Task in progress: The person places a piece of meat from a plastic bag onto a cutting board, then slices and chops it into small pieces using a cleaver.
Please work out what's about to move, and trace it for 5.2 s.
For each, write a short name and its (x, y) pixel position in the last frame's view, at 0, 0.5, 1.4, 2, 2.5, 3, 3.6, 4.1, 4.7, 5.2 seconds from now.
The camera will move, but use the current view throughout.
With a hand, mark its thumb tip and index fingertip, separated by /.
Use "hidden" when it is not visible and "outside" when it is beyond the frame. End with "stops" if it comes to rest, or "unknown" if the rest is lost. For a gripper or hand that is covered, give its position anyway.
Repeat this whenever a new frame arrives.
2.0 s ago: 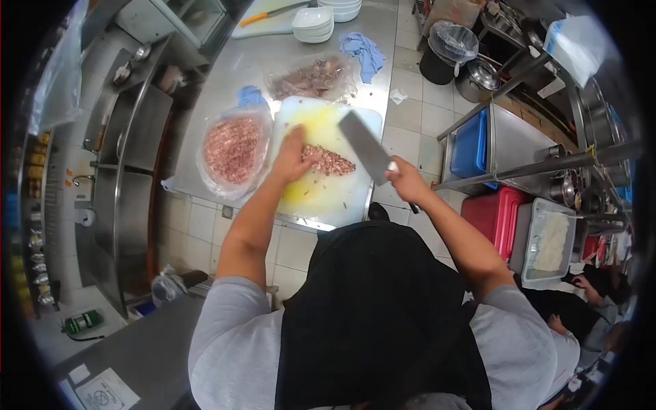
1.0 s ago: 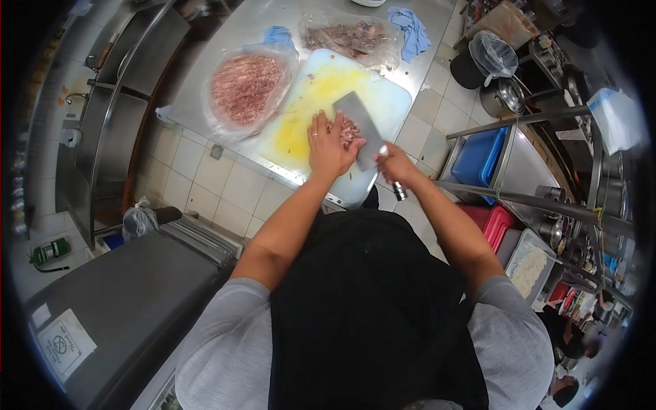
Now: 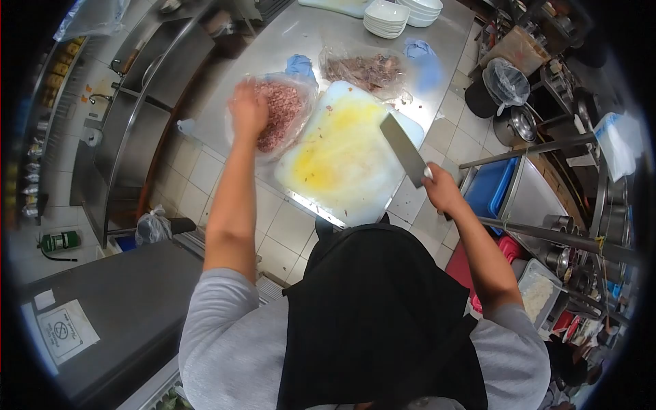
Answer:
steel cleaver: (408, 156) (333, 173) (400, 183) (353, 210) (303, 189) (389, 224) (380, 205) (374, 201) (381, 191) (392, 180)
plastic bag of diced meat: (275, 115) (275, 115) (275, 115) (275, 115) (275, 115) (264, 112) (260, 116) (262, 112) (276, 114) (271, 109)
left hand: (262, 92)/(252, 79) (300, 214)/(279, 205) (308, 181)/(291, 163) (335, 197)/(319, 170) (250, 95)/(252, 89) (300, 103)/(297, 82) (227, 88)/(222, 87) (228, 132)/(222, 137) (266, 86)/(261, 78) (304, 62)/(299, 62)
right hand: (424, 179)/(422, 170) (372, 181)/(356, 172) (407, 204)/(405, 196) (349, 233)/(353, 225) (317, 219)/(317, 211) (385, 251)/(387, 244) (387, 234)/(391, 224) (387, 225)/(391, 215) (403, 221)/(401, 205) (525, 201)/(518, 182)

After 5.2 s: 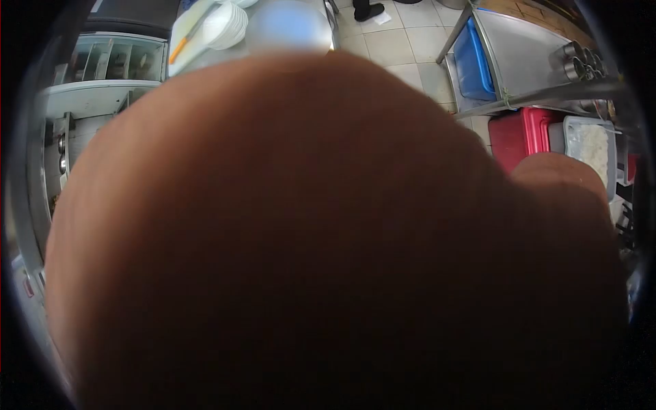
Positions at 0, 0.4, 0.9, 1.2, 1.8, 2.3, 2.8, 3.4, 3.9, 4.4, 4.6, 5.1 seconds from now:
steel cleaver: (323, 176) (325, 160) (329, 141) (278, 65) (324, 112) (347, 138) (357, 187) (360, 184) (365, 179) (348, 170) (338, 173) (350, 167)
long strip of meat: hidden hidden hidden hidden (247, 94) (193, 86) (225, 190) (278, 183) (281, 177) (278, 187) (270, 202) (270, 202)
left hand: (191, 145)/(191, 144) (228, 142)/(227, 143) (224, 98)/(225, 77) (230, 98)/(223, 85) (248, 97)/(238, 100) (195, 96)/(193, 111) (226, 217)/(244, 199) (290, 195)/(274, 183) (276, 181)/(276, 182) (257, 184)/(261, 184) (161, 245)/(153, 245) (259, 182)/(243, 172)
right hand: (329, 222)/(298, 198) (269, 166)/(251, 158) (366, 139)/(364, 134) (293, 67)/(297, 60) (360, 120)/(358, 114) (386, 153)/(382, 144) (383, 212)/(383, 196) (392, 200)/(388, 189) (397, 190)/(394, 178) (382, 178)/(378, 167) (374, 184)/(368, 172) (385, 181)/(377, 165)

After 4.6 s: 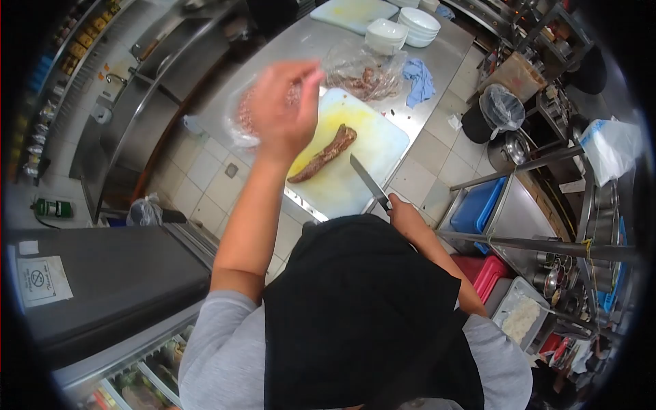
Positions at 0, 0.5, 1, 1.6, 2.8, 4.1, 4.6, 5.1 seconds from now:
steel cleaver: (372, 186) (378, 191) (381, 189) (341, 149) (368, 153) (376, 181) (382, 191) (383, 194)
long strip of meat: (324, 157) (324, 157) (324, 149) (319, 163) (318, 154) (299, 132) stops
left hand: (318, 74)/(315, 65) (324, 137)/(320, 120) (309, 174)/(301, 166) (309, 186)/(303, 180) (329, 163)/(323, 151) (316, 140)/(300, 122) (301, 152)/(300, 138) (347, 146)/(357, 137)
right hand: (389, 213)/(391, 203) (394, 218)/(395, 204) (395, 214)/(397, 203) (363, 184)/(363, 171) (387, 178)/(391, 169) (395, 206)/(397, 200) (392, 218)/(398, 212) (396, 214)/(402, 212)

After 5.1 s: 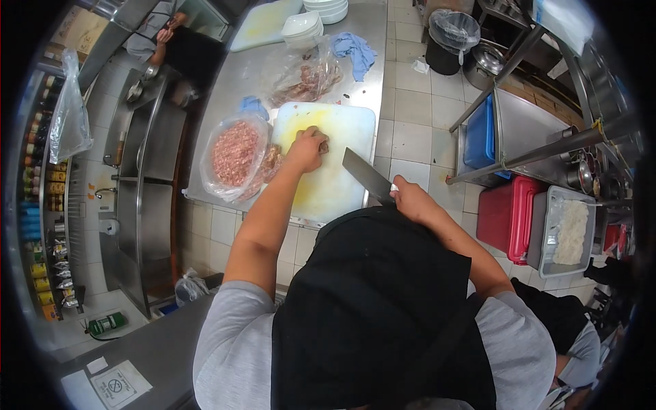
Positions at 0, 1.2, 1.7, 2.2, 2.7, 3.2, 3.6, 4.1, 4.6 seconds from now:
steel cleaver: (371, 179) (362, 179) (336, 186) (320, 184) (311, 176) (333, 179) (337, 182) (328, 183) (308, 183)
short chunk of meat: (319, 143) (314, 191) (317, 189) (320, 189) (320, 189) (298, 194) (316, 190) stops
left hand: (319, 151)/(324, 138) (316, 196)/(310, 188) (320, 195)/(314, 190) (322, 197)/(318, 194) (323, 198)/(318, 192) (293, 197)/(287, 193) (314, 194)/(315, 189) (312, 198)/(315, 186) (311, 201)/(316, 188)
right hand: (392, 191)/(398, 187) (385, 197)/(389, 190) (373, 205)/(369, 195) (357, 207)/(352, 198) (342, 195)/(341, 189) (358, 192)/(357, 183) (363, 195)/(364, 188) (368, 199)/(362, 190) (351, 198)/(343, 190)

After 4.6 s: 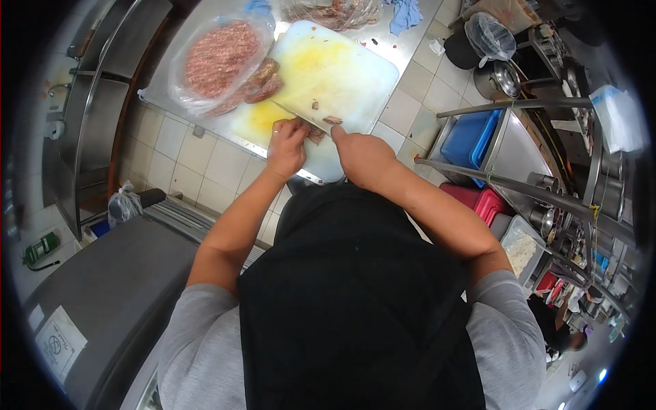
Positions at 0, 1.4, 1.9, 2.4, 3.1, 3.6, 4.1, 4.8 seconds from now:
steel cleaver: (308, 121) (329, 133) (325, 133) (320, 124) (325, 131) (303, 116) (322, 131) (322, 132)
right hand: (353, 155)/(346, 143) (375, 167)/(367, 148) (361, 160)/(358, 151) (364, 156)/(357, 140) (367, 160)/(362, 150) (342, 145)/(337, 133) (368, 162)/(362, 151) (357, 156)/(352, 145)

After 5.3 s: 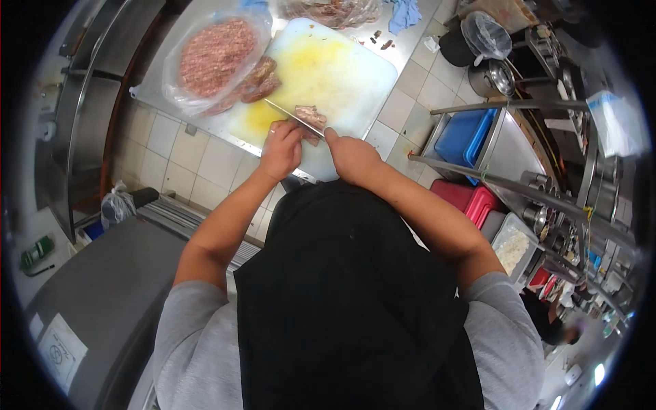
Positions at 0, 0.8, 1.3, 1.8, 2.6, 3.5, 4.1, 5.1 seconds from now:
steel cleaver: (301, 122) (323, 137) (318, 134) (309, 132) (317, 139) (318, 138) (395, 129) (372, 135)
left hand: (296, 138)/(304, 129) (295, 137)/(303, 129) (294, 137)/(299, 128) (293, 139)/(298, 129) (293, 137)/(296, 131) (291, 138)/(294, 132) (327, 126)/(323, 96) (330, 139)/(334, 108)
right hand: (340, 151)/(336, 141) (368, 174)/(362, 159) (361, 167)/(356, 155) (351, 163)/(345, 153) (363, 168)/(357, 155) (360, 164)/(354, 153) (405, 156)/(409, 144) (387, 163)/(391, 156)

